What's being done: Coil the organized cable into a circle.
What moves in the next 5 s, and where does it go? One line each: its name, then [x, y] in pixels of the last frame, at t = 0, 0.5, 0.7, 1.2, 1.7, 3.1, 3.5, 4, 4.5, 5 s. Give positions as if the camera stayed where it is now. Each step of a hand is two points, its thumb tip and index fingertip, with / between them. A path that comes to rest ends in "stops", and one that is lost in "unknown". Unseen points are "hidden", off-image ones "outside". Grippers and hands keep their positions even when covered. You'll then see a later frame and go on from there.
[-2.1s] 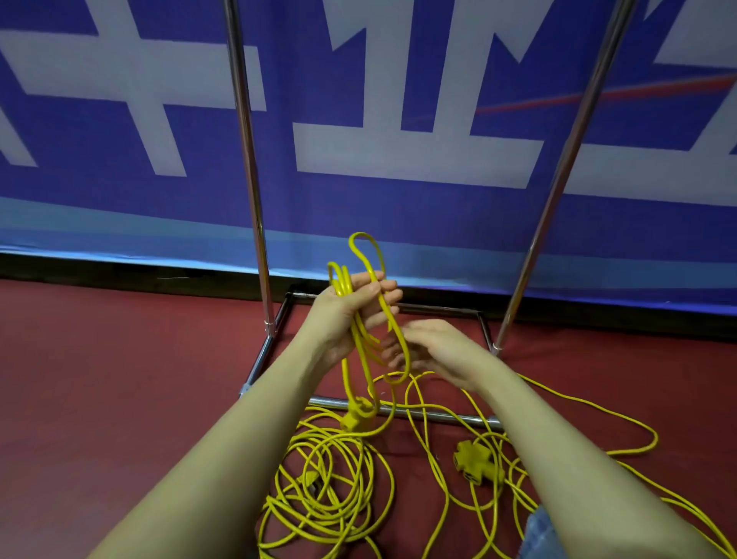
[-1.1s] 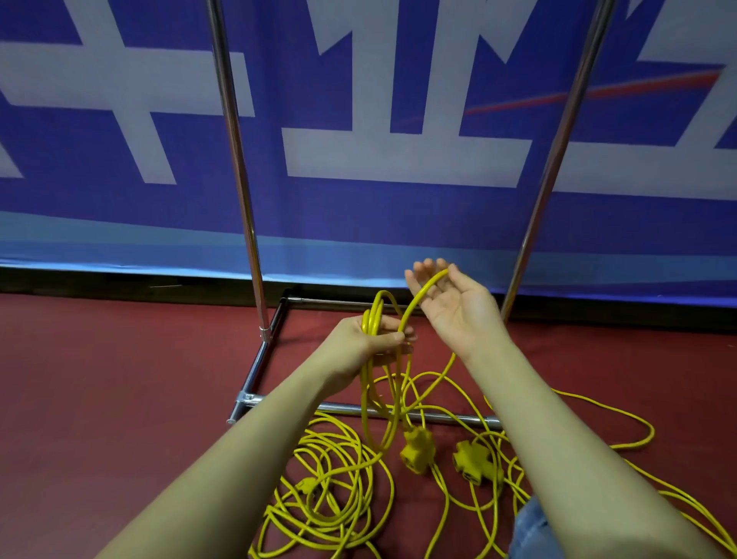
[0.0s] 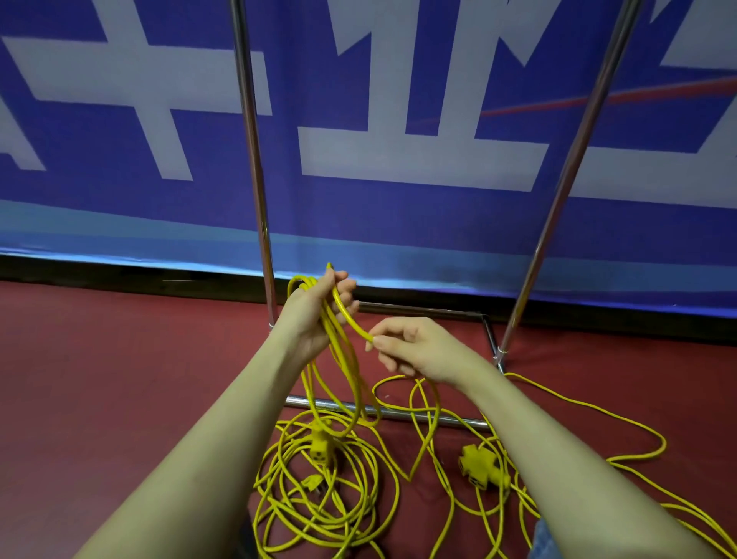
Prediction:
yellow extension cable: [339, 348] [328, 344] [317, 337] [309, 345] [338, 369] [336, 377] [360, 371] [343, 356] [359, 382] [368, 364]
left hand: [335, 268]/[349, 275] [319, 244]/[326, 267] [313, 249]/[321, 268] [308, 250]/[307, 278] [377, 318]/[390, 323] [371, 326]/[385, 322] [395, 323]/[400, 319] [360, 289]/[371, 287] [400, 338]/[414, 329] [395, 306]/[403, 299]
right hand: [370, 338]/[368, 350] [399, 358]/[404, 364] [388, 380]/[394, 388] [411, 336]/[412, 342] [443, 261]/[422, 264] [427, 257]/[411, 254] [428, 270]/[417, 271] [390, 317]/[381, 333] [458, 251]/[442, 255] [431, 305]/[420, 308]

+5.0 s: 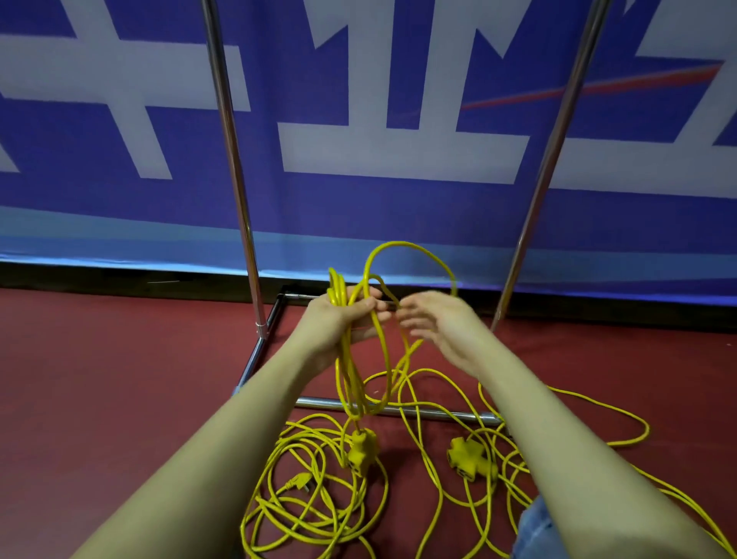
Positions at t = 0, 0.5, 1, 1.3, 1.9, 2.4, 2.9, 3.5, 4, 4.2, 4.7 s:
yellow extension cable: [348, 360] [304, 359] [283, 366] [304, 358] [319, 342] [315, 338] [289, 352] [344, 369] [330, 344] [312, 341] [334, 362]
left hand: [374, 301]/[381, 293] [319, 273]/[336, 280] [312, 283]/[323, 305] [328, 290]/[342, 310] [317, 280]/[338, 270] [290, 241]/[297, 255] [316, 274]/[327, 296] [382, 340]/[392, 330] [345, 281]/[344, 270] [324, 268]/[334, 268] [367, 314]/[379, 317]
right hand: [411, 299]/[399, 303] [405, 277]/[400, 278] [415, 276]/[410, 277] [384, 290]/[381, 298] [360, 314]/[357, 336] [363, 355]/[375, 363] [398, 305]/[393, 297] [439, 244]/[409, 250] [357, 335]/[354, 356] [367, 303]/[367, 324] [421, 254]/[417, 257]

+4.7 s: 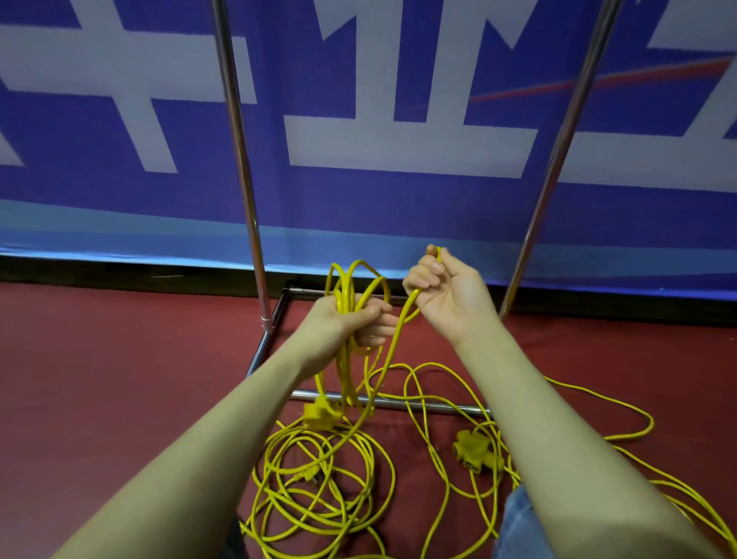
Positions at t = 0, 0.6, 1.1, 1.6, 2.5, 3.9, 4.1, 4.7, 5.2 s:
yellow extension cable: [347, 355] [384, 346] [330, 342] [347, 372] [347, 334] [332, 335] [330, 341] [331, 347] [320, 341]
left hand: [379, 308]/[391, 311] [412, 299]/[421, 295] [339, 264]/[353, 266] [386, 319]/[397, 331] [351, 247]/[364, 256] [318, 236]/[326, 248] [312, 236]/[319, 249] [305, 231]/[310, 252] [298, 230]/[298, 260]
right hand: [433, 247]/[430, 250] [441, 264]/[431, 268] [375, 297]/[369, 312] [432, 261]/[428, 257] [350, 338]/[364, 328] [385, 309]/[388, 329] [368, 313]/[372, 340] [351, 333]/[363, 358] [399, 331]/[404, 341]

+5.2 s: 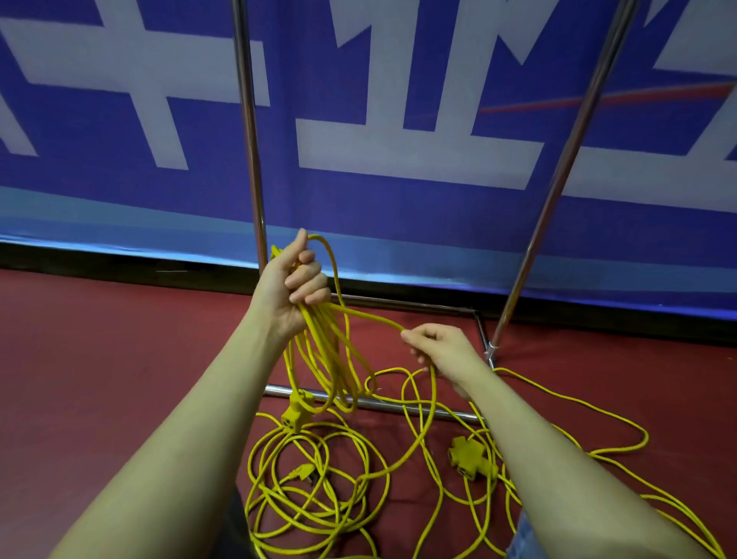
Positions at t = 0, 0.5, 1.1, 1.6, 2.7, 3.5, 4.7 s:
yellow extension cable: [324, 340] [331, 354] [363, 352] [333, 341] [361, 340] [350, 375] [334, 355]
left hand: [308, 231]/[307, 259] [375, 311]/[386, 320] [389, 301]/[398, 297] [349, 277]/[363, 275] [376, 277]/[383, 266] [397, 333]/[403, 336] [341, 265]/[351, 275]
right hand: [401, 333]/[405, 344] [421, 276]/[419, 268] [418, 294]/[412, 289] [389, 297]/[387, 313] [388, 329]/[383, 346] [438, 257]/[434, 258] [367, 306]/[366, 336]

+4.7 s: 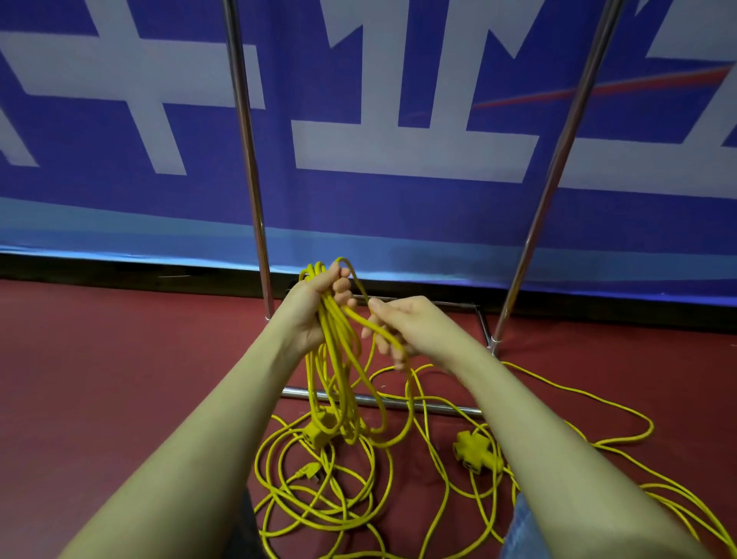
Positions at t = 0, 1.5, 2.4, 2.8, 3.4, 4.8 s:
yellow extension cable: [335, 352] [331, 360] [359, 352] [342, 370] [356, 354] [368, 339]
left hand: [340, 263]/[350, 273] [358, 309]/[339, 324] [331, 275]/[309, 292] [361, 296]/[334, 314] [343, 297]/[313, 299] [308, 278]/[301, 294]
right hand: [366, 302]/[366, 332] [363, 310]/[374, 255] [385, 316]/[400, 315] [358, 331]/[339, 312] [376, 303]/[396, 314] [438, 281]/[455, 302]

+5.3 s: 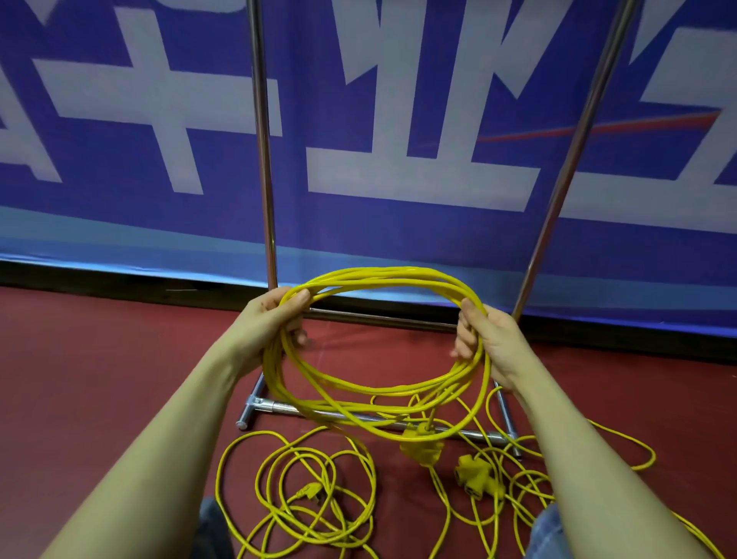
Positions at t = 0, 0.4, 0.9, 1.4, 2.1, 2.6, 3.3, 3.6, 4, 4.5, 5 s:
yellow extension cable: [375, 352] [383, 350] [378, 348] [381, 349] [376, 357] [383, 356] [387, 373] [381, 389] [381, 380] [363, 334] [358, 334]
left hand: [312, 293]/[310, 306] [316, 298]/[294, 323] [303, 287]/[303, 315] [307, 291]/[294, 317] [327, 308]/[312, 331] [352, 322]/[366, 324] [331, 281]/[355, 352] [399, 346]/[393, 366] [381, 297]/[374, 316] [340, 257]/[352, 276] [340, 259]/[363, 263]
right hand: [459, 293]/[463, 320] [463, 298]/[473, 319] [464, 303]/[473, 328] [466, 295]/[474, 329] [459, 302]/[461, 338] [455, 306]/[453, 340] [442, 295]/[442, 330] [399, 307]/[425, 329] [419, 290]/[415, 293] [353, 361]/[371, 324] [354, 370]/[363, 324]

